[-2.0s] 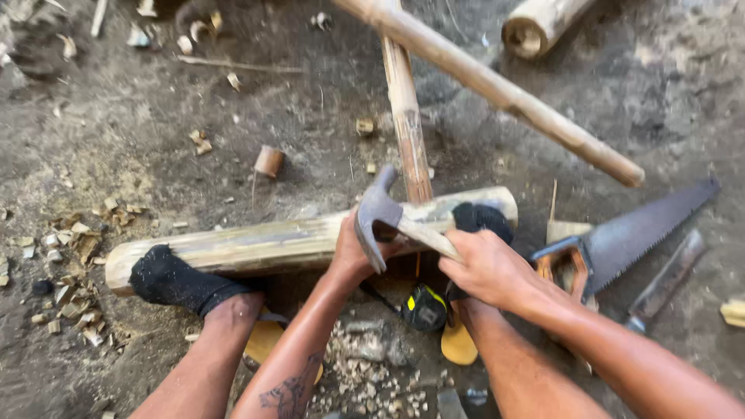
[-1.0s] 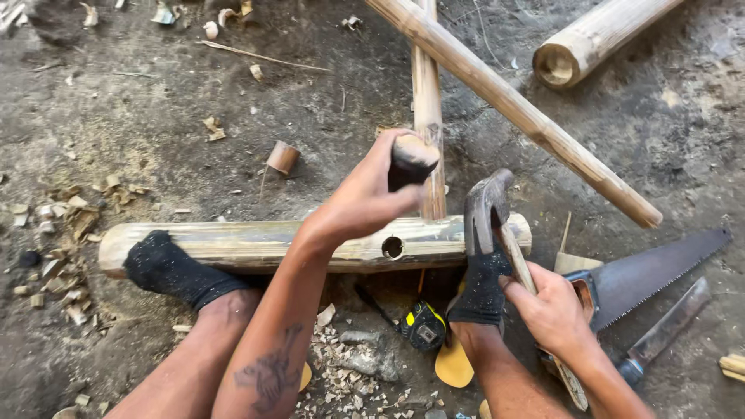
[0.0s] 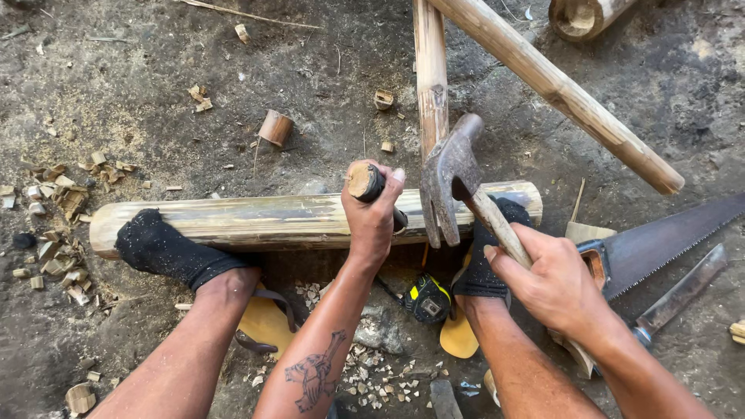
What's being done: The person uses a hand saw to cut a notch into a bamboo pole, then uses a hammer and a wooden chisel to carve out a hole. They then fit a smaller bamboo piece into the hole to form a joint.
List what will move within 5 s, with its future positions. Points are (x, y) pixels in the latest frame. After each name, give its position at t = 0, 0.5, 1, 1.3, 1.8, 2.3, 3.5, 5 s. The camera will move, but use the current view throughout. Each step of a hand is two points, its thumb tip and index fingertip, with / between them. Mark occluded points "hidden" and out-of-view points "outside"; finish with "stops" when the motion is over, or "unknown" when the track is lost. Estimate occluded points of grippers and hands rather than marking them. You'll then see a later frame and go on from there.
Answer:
claw hammer with wooden handle: (480, 204) (469, 206) (465, 201) (450, 202) (436, 203) (458, 226) (452, 209) (479, 207)
chisel with black-wrapped handle: (370, 186) (379, 190) (414, 211) (410, 212) (394, 212) (361, 192) hidden (357, 173)
left hand: (400, 176)/(384, 171) (410, 195)/(399, 179) (440, 213)/(425, 187) (436, 209)/(428, 195) (424, 214)/(412, 168) (401, 194)/(386, 178) (442, 214)/(437, 190) (388, 166)/(363, 148)
right hand: (491, 252)/(501, 254) (489, 256)/(506, 256) (497, 253)/(517, 244) (493, 248)/(519, 238) (498, 260)/(516, 246) (496, 271)/(508, 268) (479, 251)/(497, 252) (503, 262)/(511, 265)

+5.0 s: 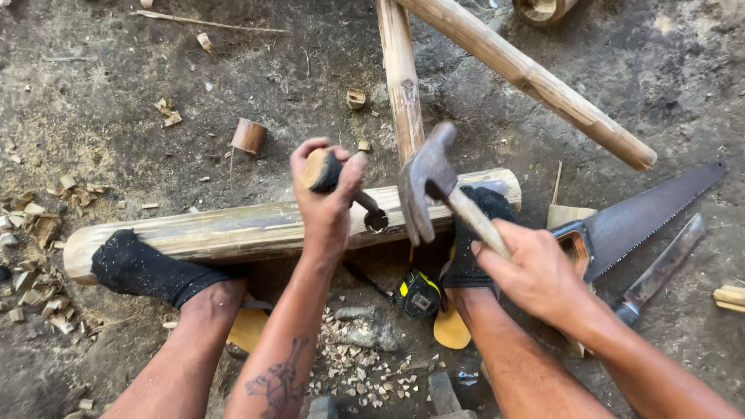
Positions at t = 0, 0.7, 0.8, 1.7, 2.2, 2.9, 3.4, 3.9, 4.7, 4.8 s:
claw hammer with wooden handle: (458, 200) (467, 194) (452, 195) (474, 187) (435, 199) (432, 201) (443, 202) (455, 203) (445, 214) (443, 211)
chisel with black-wrapped handle: (332, 178) (392, 191) (387, 193) (385, 184) hidden hidden hidden (343, 189) stops
left hand: (362, 168)/(336, 152) (426, 209)/(424, 176) (426, 213)/(425, 182) (415, 199)/(408, 182) (416, 206)/(417, 179) (419, 215)/(416, 195) (419, 225)/(418, 193) (383, 198)/(361, 167) (373, 181)/(357, 173) (373, 183)/(357, 174)
right hand: (485, 252)/(494, 254) (480, 242)/(492, 246) (473, 242)/(485, 244) (491, 241)/(498, 238) (468, 241)/(483, 245) (467, 245)/(489, 249) (476, 248)/(492, 250) (484, 254)/(495, 257) (468, 258)/(481, 258) (470, 258)/(480, 256)

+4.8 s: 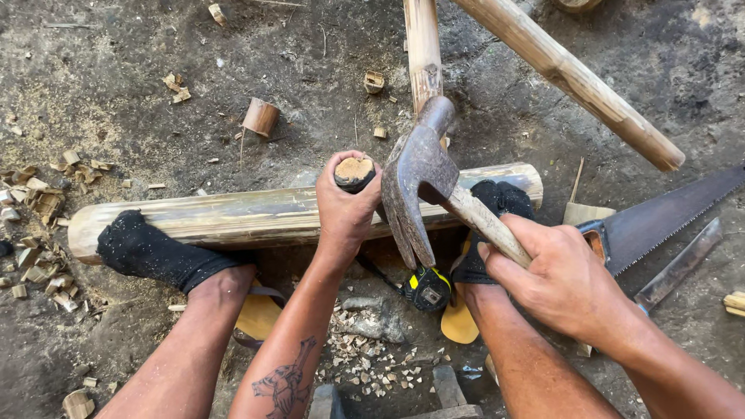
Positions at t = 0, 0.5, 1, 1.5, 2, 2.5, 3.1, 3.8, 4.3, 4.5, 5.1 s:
claw hammer with wooden handle: (461, 203) (419, 200) (428, 195) (479, 172) (551, 150) (460, 29) stops
chisel with black-wrapped handle: (354, 175) (369, 192) (384, 209) (325, 176) (371, 308) (369, 267) (377, 241) hidden hidden hidden (377, 330)
thick bamboo log with carved hole: (303, 216) (303, 216) (303, 216) (303, 216) (303, 216) (288, 225) (274, 205) (278, 208) (286, 249) stops
long thin bamboo pole: (547, 61) (547, 61) (547, 61) (547, 61) (547, 61) (547, 61) (547, 61) (547, 61) (547, 61) outside hidden
left hand: (385, 169)/(368, 158) (412, 203)/(397, 184) (418, 206)/(404, 191) (361, 148)/(337, 137) (383, 187)/(377, 169) (391, 233)/(373, 219) (403, 235)/(383, 219) (398, 241)/(386, 227) (421, 187)/(407, 171) (466, 119)/(442, 93) (530, 67)/outside
right hand: (488, 254)/(498, 252) (467, 248)/(490, 236) (479, 252)/(494, 239) (510, 237)/(526, 234) (550, 199)/(558, 188) (398, 222)/(387, 199) (393, 217)/(403, 188) (405, 214)/(406, 188) (533, 80)/(590, 7) (533, 110)/(551, 79) (582, 237)/(596, 192)

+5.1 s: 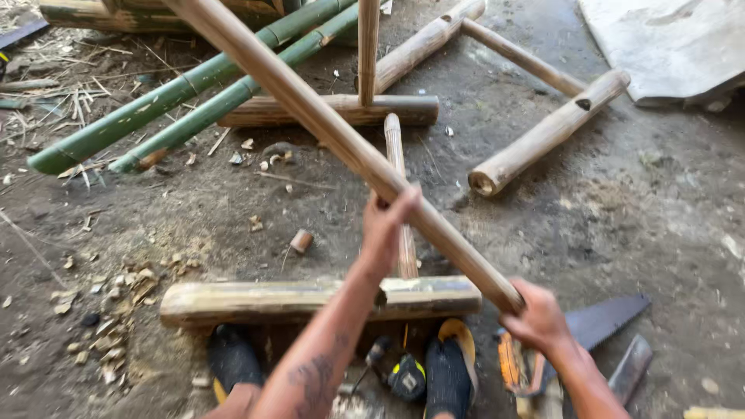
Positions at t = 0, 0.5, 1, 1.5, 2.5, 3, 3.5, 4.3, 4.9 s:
chisel with black-wrapped handle: (375, 355) (375, 355) (375, 355) (375, 355) (375, 355) (375, 355) (375, 355) (404, 306) (595, 331)
long thin bamboo pole: (349, 145) (359, 158) (409, 180) (406, 214) (440, 59) (471, 13) (431, 101) (383, 254) (383, 254)
left hand: (419, 192)/(403, 179) (371, 63)/(339, 40) (443, 208)/(430, 173) (427, 238)/(417, 206) (489, 85)/(471, 44) (498, 93)/(488, 62) (479, 110)/(459, 66) (402, 326)/(398, 325) (522, 306)/(519, 299)
right hand: (496, 308)/(495, 278) (392, 279)/(392, 258) (376, 296)/(377, 281) (385, 298)/(377, 258) (370, 166)/(399, 122) (375, 148)/(400, 112) (375, 206)/(402, 134) (447, 298)/(454, 295) (586, 329)/(583, 337)

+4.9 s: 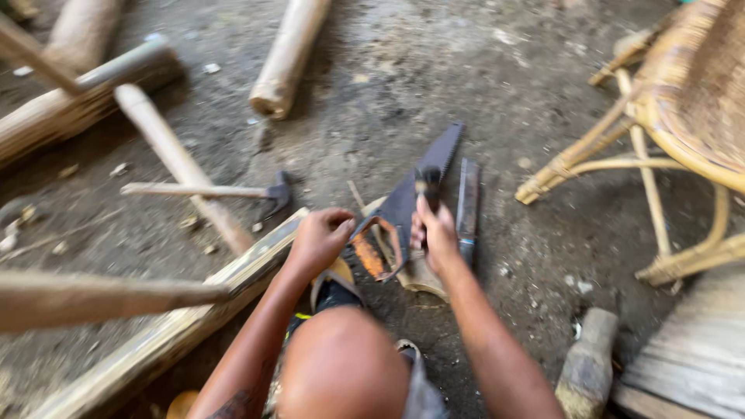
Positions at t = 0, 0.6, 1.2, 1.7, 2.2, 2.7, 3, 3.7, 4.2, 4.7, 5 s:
claw hammer with wooden handle: (221, 191) (221, 191) (221, 191) (221, 191) (239, 210) (410, 219) (408, 236) (538, 294) (569, 306) stops
chisel with black-wrapped handle: (427, 196) (558, 376) (572, 383) (559, 391) stops
black and yellow tape measure: (319, 339) (319, 339) (319, 339) (319, 339) (319, 339) (319, 339) (320, 350) (363, 276) (570, 287) (559, 330) (562, 339)
machete with dark handle: (467, 212) (467, 212) (467, 212) (467, 212) (467, 212) (467, 212) (467, 212) (467, 212) (467, 212) (467, 212) (504, 237)
left hand: (354, 220)/(353, 214) (464, 233)/(458, 223) (468, 275)/(469, 273) (317, 216)/(319, 213) (266, 258)/(269, 252) (315, 311)/(304, 321) (307, 325)/(295, 322) (363, 307)/(341, 269) (553, 318)/(548, 263) (521, 342)/(513, 313) (437, 262)/(435, 260)
right hand: (417, 200)/(422, 207) (537, 376)/(552, 381) (561, 405)/(583, 396) (394, 264)/(398, 251) (269, 219)/(267, 208) (417, 271)/(418, 259) (412, 291)/(409, 286) (510, 307)/(513, 315) (579, 313)/(564, 311) (556, 321)/(574, 321) (464, 283)/(488, 274)

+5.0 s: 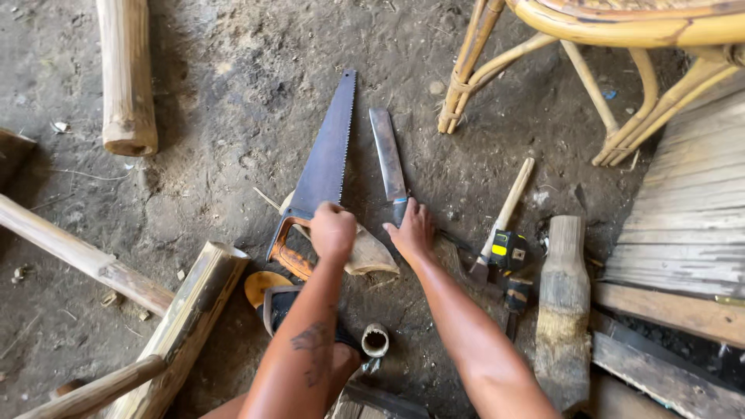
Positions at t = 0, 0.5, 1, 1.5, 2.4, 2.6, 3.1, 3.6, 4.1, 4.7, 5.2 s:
machete with dark handle: (390, 165) (442, 195) (441, 179) (441, 179) (441, 179) (441, 179) (441, 179) (441, 179) hidden hidden hidden
hand saw with orange handle: (320, 172) (320, 172) (298, 183) (417, 192) (398, 198) stops
short thick bamboo piece with pointed end: (563, 312) (563, 312) (563, 312) (563, 312) (563, 312) (563, 312) (563, 312) (542, 254) (329, 129) (148, 73) outside
left hand: (342, 218)/(343, 215) (261, 176)/(263, 174) (288, 251)/(283, 250) (370, 247)/(374, 243) (278, 256)/(288, 249) (266, 232)/(278, 229) (240, 198)/(245, 193) (403, 229)/(407, 222) (349, 147)/(322, 105) (231, 122)/(159, 92) outside
right hand: (388, 220)/(410, 199) (419, 245)/(446, 233) (287, 283)/(289, 250) (411, 284)/(412, 253) (382, 317)/(377, 309) (343, 280)/(345, 272) (295, 215)/(295, 208) (525, 269)/(581, 246) (379, 204)/(405, 143) (221, 82)/(227, 108) outside

